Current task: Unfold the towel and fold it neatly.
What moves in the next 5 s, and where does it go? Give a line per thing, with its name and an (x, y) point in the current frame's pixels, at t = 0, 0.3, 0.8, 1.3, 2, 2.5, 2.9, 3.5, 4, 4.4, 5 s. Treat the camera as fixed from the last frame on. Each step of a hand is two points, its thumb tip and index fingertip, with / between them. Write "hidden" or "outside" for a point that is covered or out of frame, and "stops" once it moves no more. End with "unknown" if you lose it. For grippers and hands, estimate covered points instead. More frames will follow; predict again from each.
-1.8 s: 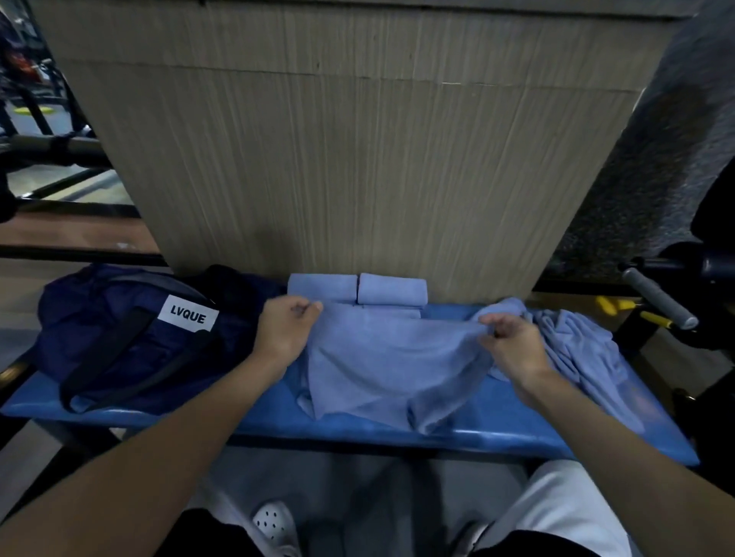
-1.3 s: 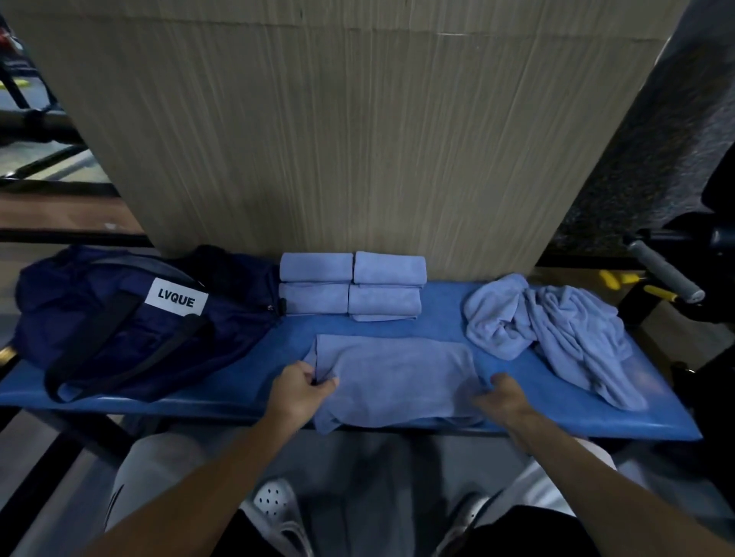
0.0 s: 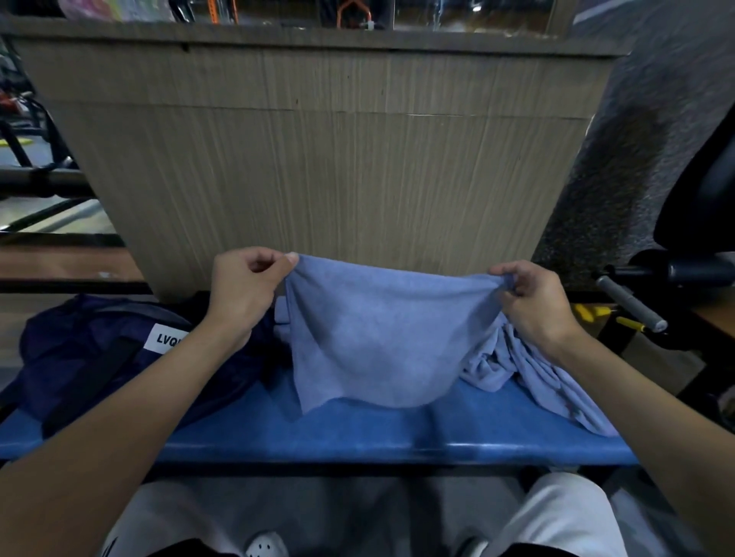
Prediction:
light blue towel: (385, 333) (380, 338) (383, 323) (380, 316) (385, 394) (381, 416) (379, 418) (380, 420) (379, 410) (380, 411) (381, 418)
left hand: (293, 254)/(293, 262) (289, 252)/(286, 262) (288, 266)/(285, 263) (288, 252)/(291, 249) (300, 384)/(301, 383) (316, 411)/(306, 427) (317, 386)/(321, 389) (321, 372)/(318, 365) (319, 366)/(314, 363) (312, 372)/(308, 378) (316, 376)/(303, 381)
right hand: (499, 290)/(489, 273) (487, 296)/(486, 277) (489, 267)/(494, 276) (492, 260)/(488, 266) (479, 392)/(482, 403) (457, 422)/(461, 433) (446, 391)/(450, 404) (431, 363)/(429, 345) (432, 350)/(431, 353) (433, 347)/(436, 359) (432, 375)/(436, 378)

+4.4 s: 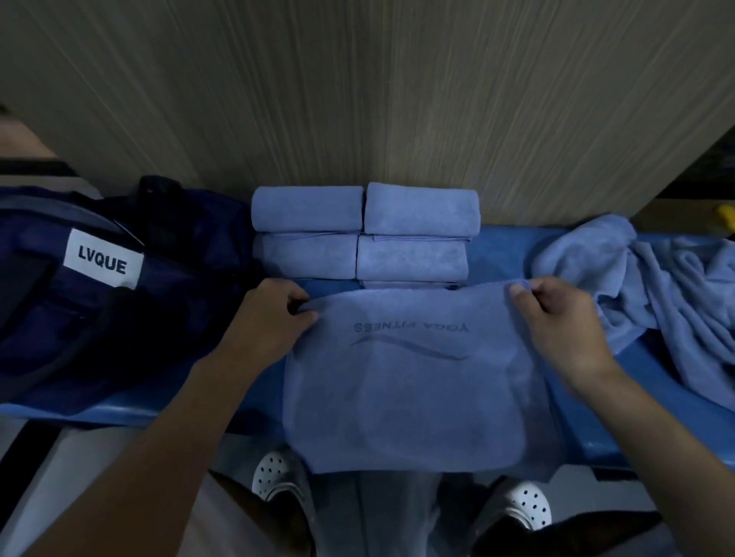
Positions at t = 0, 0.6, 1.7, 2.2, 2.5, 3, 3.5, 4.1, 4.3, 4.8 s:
light blue towel: (416, 379) (417, 386) (465, 413) (573, 370) (590, 423) (620, 394) (560, 362) (506, 289) (503, 214) (440, 446)
left hand: (311, 311)/(306, 323) (319, 317)/(294, 331) (228, 214)/(223, 275) (196, 181)/(178, 159) (183, 146)/(143, 96) (132, 56)/(144, 52) (171, 97)/(195, 84) (203, 61)/(222, 86) outside (253, 420)/(257, 422)
right hand: (513, 282)/(515, 300) (502, 322)/(508, 328) outside outside outside outside outside outside outside (654, 454)/(662, 476)

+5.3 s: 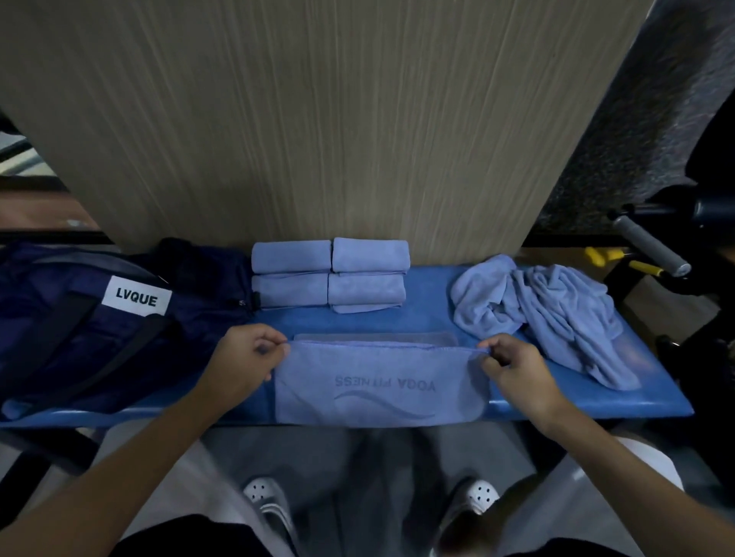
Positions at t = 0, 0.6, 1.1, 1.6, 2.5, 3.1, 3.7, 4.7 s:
light blue towel: (381, 381) (379, 372) (382, 369) (381, 372) (390, 370) (365, 367) (377, 378) (401, 374)
left hand: (284, 347)/(282, 349) (297, 329)/(299, 330) (324, 334)/(328, 328) (358, 378)/(361, 351) (396, 373)/(401, 347) (425, 324)/(416, 320) (406, 334)/(402, 312) (384, 348)/(378, 333)
right hand: (481, 359)/(478, 358) (462, 329)/(457, 327) (458, 327)/(460, 320) (405, 358)/(407, 342) (438, 357)/(464, 369) (420, 354)/(427, 356) (409, 369)/(432, 364) (432, 357)/(433, 332)

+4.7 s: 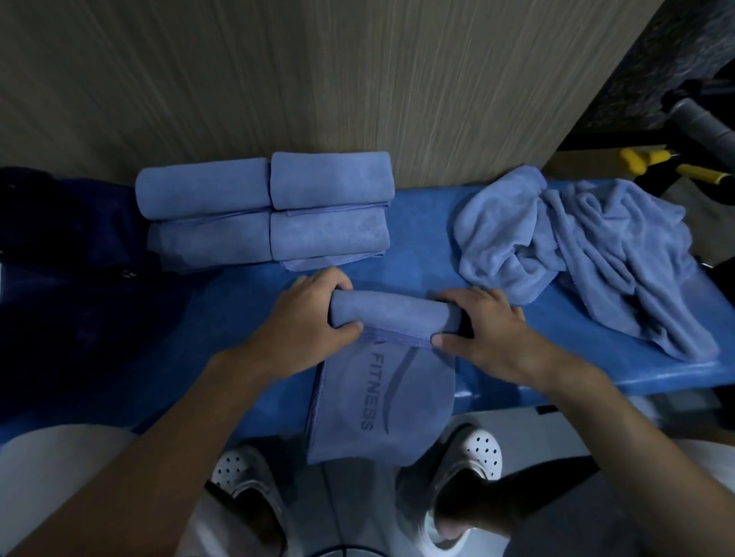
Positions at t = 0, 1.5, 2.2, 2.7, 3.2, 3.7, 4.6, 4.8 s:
light blue towel: (387, 362) (394, 375) (385, 343) (387, 360) (386, 359) (386, 349) stops
left hand: (359, 325)/(350, 303) (365, 368)/(352, 332) (358, 331)/(351, 307) (355, 332)/(356, 311) (346, 313)/(334, 294) (338, 293)/(333, 283) (326, 290)/(327, 277) (319, 273)/(322, 268)
right hand: (431, 331)/(431, 293) (427, 370)/(425, 323) (424, 322)/(431, 307) (428, 333)/(433, 311) (431, 307)/(436, 276) (433, 282)/(441, 254) (423, 280)/(414, 255) (425, 265)/(416, 249)

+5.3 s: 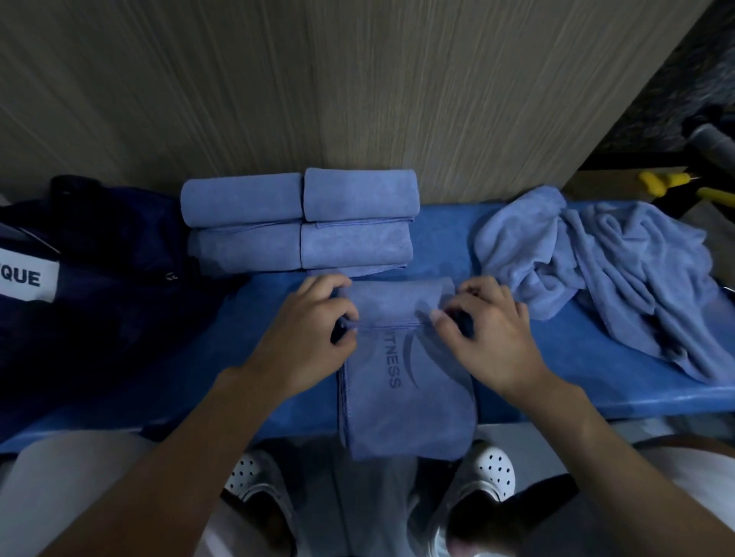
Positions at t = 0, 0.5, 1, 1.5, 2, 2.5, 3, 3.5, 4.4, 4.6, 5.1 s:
light blue towel: (405, 362) (403, 358) (403, 343) (407, 359) (401, 347) (402, 325) (404, 363) (405, 361) (264, 299) (257, 299) (235, 302)
left hand: (351, 327)/(350, 325) (369, 312)/(352, 280) (361, 317)/(362, 272) (358, 341)/(368, 326) (369, 322)/(352, 318) (367, 324)/(352, 289) (377, 372)/(353, 351) (380, 378)/(363, 310) (254, 325)/(240, 290) (245, 326)/(233, 292) (366, 280)/(351, 259)
right hand: (433, 314)/(444, 319) (432, 306)/(444, 268) (442, 312)/(446, 283) (441, 338)/(439, 310) (437, 307)/(445, 312) (433, 312)/(436, 271) (432, 348)/(453, 344) (433, 365)/(445, 316) (278, 301)/(298, 288) (270, 299)/(291, 283) (397, 268)/(407, 278)

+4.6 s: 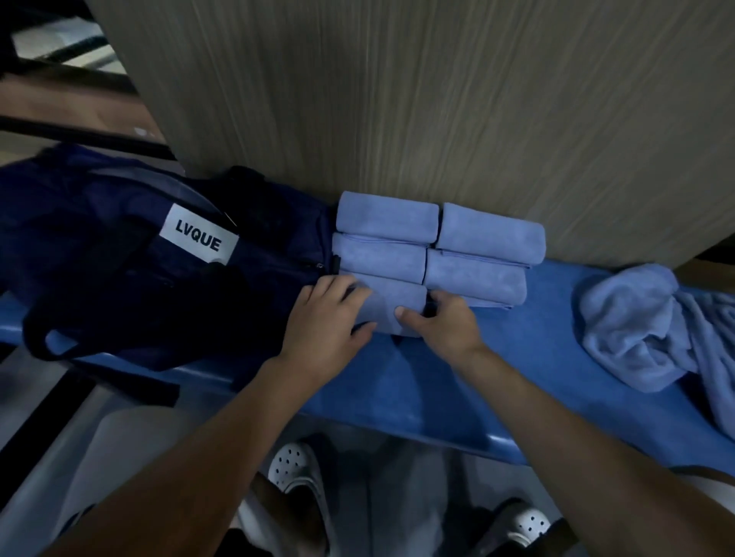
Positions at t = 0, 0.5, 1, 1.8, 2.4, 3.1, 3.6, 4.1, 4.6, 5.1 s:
light blue towel: (386, 304) (369, 302) stops
light blue towel: (635, 327) (635, 327) (652, 319) (650, 333) (563, 393) (534, 387) (584, 357) (552, 391) (546, 392) (579, 371)
left hand: (370, 325)/(365, 294) (497, 312)/(482, 290) (649, 334)/(639, 332) (721, 243)/(724, 248) (549, 340)/(543, 343) (542, 332)/(532, 326) (543, 295)/(560, 289) (499, 345)/(496, 350) (506, 332)/(497, 334) (557, 285)/(540, 295)
right hand: (395, 307)/(408, 298) (525, 308)/(530, 319) (724, 369)/(724, 385) (716, 294)/(722, 316) (614, 379)/(636, 404) (541, 338)/(543, 352) (729, 329)/(715, 308) (650, 409)/(683, 374) (684, 415)/(671, 396) (716, 406)/(734, 370)

